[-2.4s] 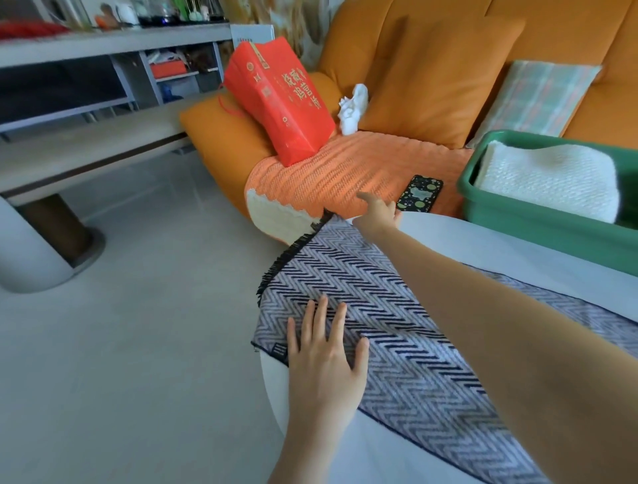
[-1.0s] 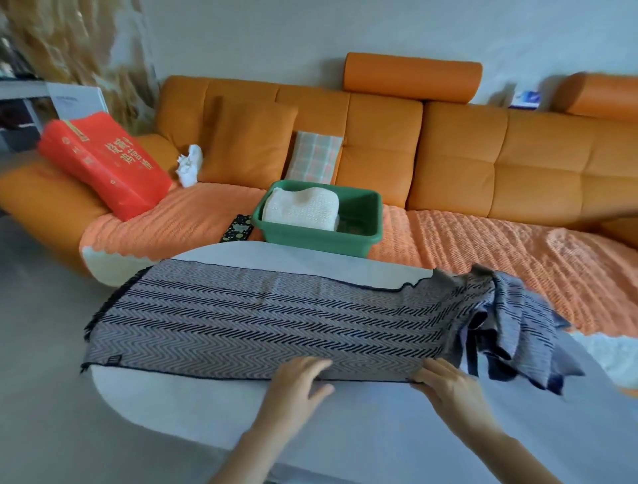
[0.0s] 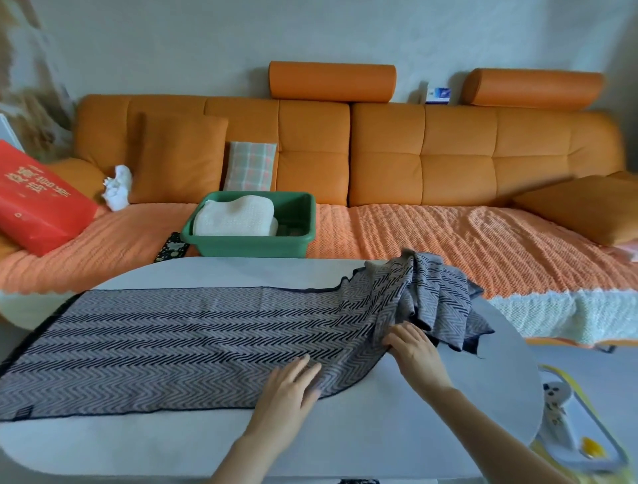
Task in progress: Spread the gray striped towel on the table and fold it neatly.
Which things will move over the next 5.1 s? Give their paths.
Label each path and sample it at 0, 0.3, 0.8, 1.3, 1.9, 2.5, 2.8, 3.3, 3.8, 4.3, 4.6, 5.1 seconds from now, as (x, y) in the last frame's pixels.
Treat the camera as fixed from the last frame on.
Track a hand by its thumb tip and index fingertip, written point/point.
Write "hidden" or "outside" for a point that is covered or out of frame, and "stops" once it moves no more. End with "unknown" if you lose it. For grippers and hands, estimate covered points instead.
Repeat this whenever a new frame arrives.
gray and navy herringbone striped towel: (274, 337) (273, 341) (284, 345) (298, 352) (318, 354) (319, 358) (319, 356) (305, 354) (298, 351) (308, 354) (311, 355) (313, 351)
left hand: (324, 378)/(319, 353) (324, 403)/(320, 360) (343, 392)/(330, 352) (411, 380)/(386, 344) (400, 389)/(380, 368) (409, 388)/(389, 348) (411, 390)/(387, 346) (375, 348)/(354, 318) (377, 348)/(361, 320) (388, 358)/(361, 321) stops
right hand: (391, 355)/(389, 349) (415, 392)/(412, 395) (418, 407)/(415, 407) (449, 317)/(448, 324) (544, 354)/(545, 359) (495, 373)/(511, 385) (505, 376)/(522, 378) (396, 290)/(399, 275) (437, 264)/(442, 268) (450, 314)/(456, 323) (480, 313)/(506, 311) (494, 307)/(513, 342)

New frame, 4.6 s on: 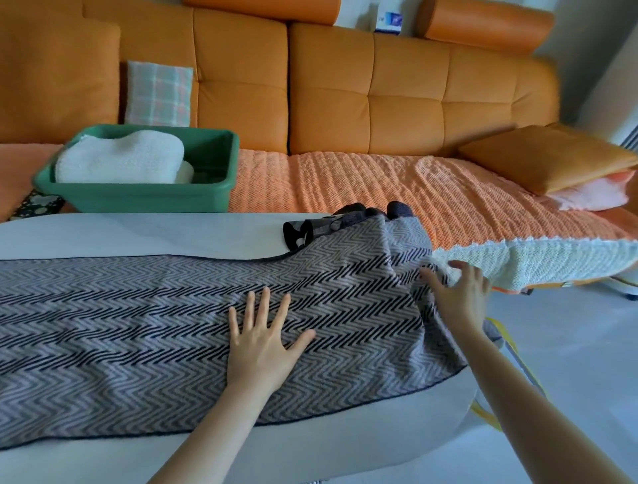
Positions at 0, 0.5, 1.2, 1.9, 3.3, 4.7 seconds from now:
gray and navy herringbone striped towel: (219, 334) (221, 329) (212, 333) (204, 331) (175, 337) (98, 334)
left hand: (314, 330)/(287, 286) (313, 331)/(287, 286) (281, 298)/(273, 281) (318, 337)/(326, 319) (232, 274)/(243, 268) (201, 290)/(178, 309)
right hand: (423, 269)/(449, 265) (437, 261)/(455, 298) (348, 238)/(348, 228) (398, 235)/(399, 245) (261, 300)/(261, 302) (141, 255)/(144, 253)

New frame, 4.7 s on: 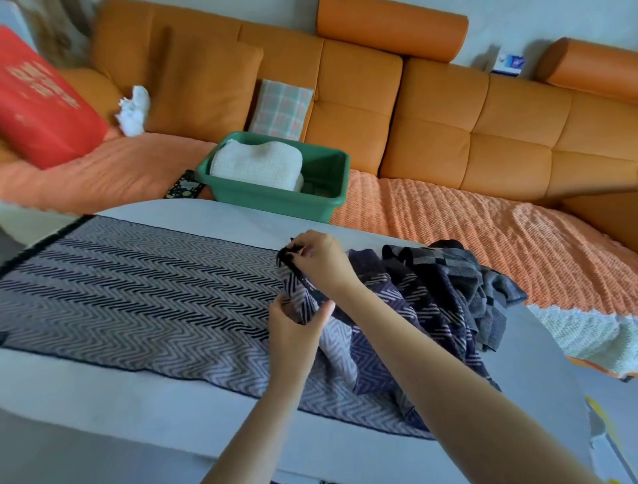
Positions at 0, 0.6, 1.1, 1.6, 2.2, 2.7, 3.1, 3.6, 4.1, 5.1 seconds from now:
gray and navy herringbone striped towel: (249, 309) (210, 307) (211, 306) (227, 308) (216, 308) (164, 303) (122, 290) (118, 302) (139, 300) (176, 294)
left hand: (339, 294)/(301, 304) (266, 311)/(264, 283) (278, 343)/(265, 345) (274, 379)/(261, 359) (163, 330)/(148, 349) (50, 306)/(53, 311) outside outside outside (96, 280)/(91, 254)
right hand: (289, 252)/(289, 251) (258, 275)/(265, 264) (256, 245)/(263, 243) (266, 251)/(269, 249) (234, 216)/(234, 219) (160, 212)/(166, 214) (81, 185)/(93, 187) (96, 205)/(107, 208) (107, 208)/(120, 206) (156, 229)/(163, 228)

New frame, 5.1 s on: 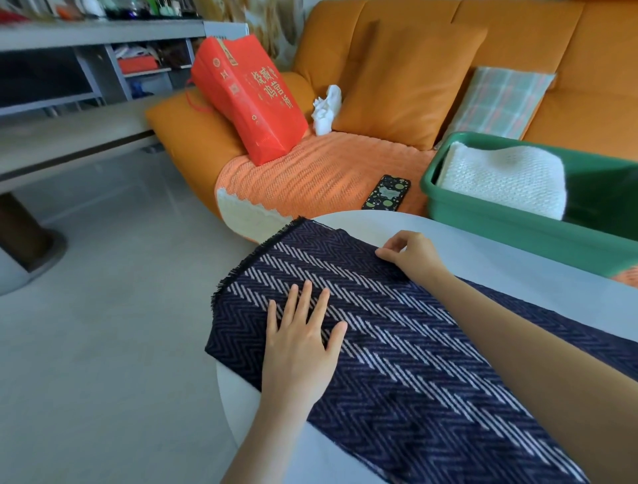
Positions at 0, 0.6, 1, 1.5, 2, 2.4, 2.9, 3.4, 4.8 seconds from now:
gray and navy herringbone striped towel: (409, 349) (386, 350) (384, 347) (415, 355) (464, 370) (502, 408) (599, 469) outside (542, 420)
left hand: (344, 320)/(327, 277) (345, 319)/(327, 276) (330, 319)/(328, 304) (341, 322)/(325, 279) (389, 363)/(363, 310) (427, 426)/(396, 344) outside outside outside/(604, 450)
right hand: (376, 250)/(384, 250) (321, 227)/(336, 237) (331, 225)/(346, 223) (394, 244)/(402, 236) (448, 253)/(448, 256) (481, 338)/(480, 317) outside outside (605, 337)/(605, 322)

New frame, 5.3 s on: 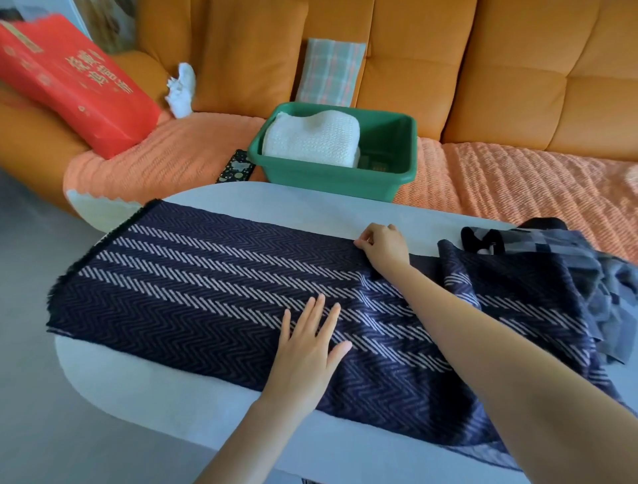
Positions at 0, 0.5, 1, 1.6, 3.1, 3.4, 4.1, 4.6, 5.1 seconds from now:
gray and navy herringbone striped towel: (319, 304) (309, 312) (319, 313) (337, 319) (350, 319) (357, 323) (349, 328) (370, 329) (375, 329)
left hand: (350, 335)/(335, 312) (389, 347)/(363, 331) (412, 353)/(384, 329) (458, 370)/(438, 327) (439, 361)/(429, 330) (441, 360)/(427, 332) (437, 335)/(416, 309) (467, 342)/(446, 298) (455, 338)/(447, 298)
right hand: (358, 238)/(363, 240) (419, 254)/(431, 236) (528, 283)/(522, 280) (565, 311)/(590, 303) outside/(630, 336) (578, 314)/(586, 311) (519, 278)/(533, 276) (624, 250)/outside (601, 443)/(595, 415)

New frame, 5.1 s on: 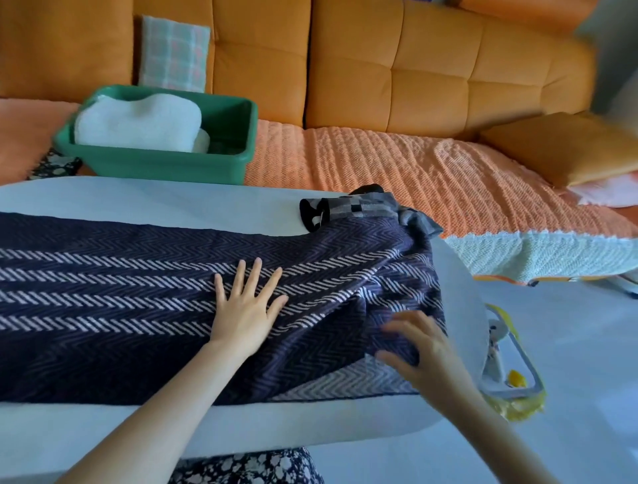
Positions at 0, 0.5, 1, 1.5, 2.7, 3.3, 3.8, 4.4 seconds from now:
gray and navy herringbone striped towel: (209, 304) (220, 311) (228, 313) (255, 315) (263, 310) stops
left hand: (284, 295)/(278, 263) (303, 316)/(296, 277) (310, 324)/(298, 279) (355, 325)/(345, 281) (355, 321)/(339, 279) (355, 322)/(339, 277) (353, 323)/(337, 278) (457, 328)/(407, 298)
right hand: (378, 346)/(382, 328) (457, 348)/(446, 349) (449, 393)/(445, 376) (400, 295)/(408, 263) (420, 227)/(439, 232) (416, 248)/(427, 252) (435, 263)/(442, 277) (416, 268)/(419, 271)

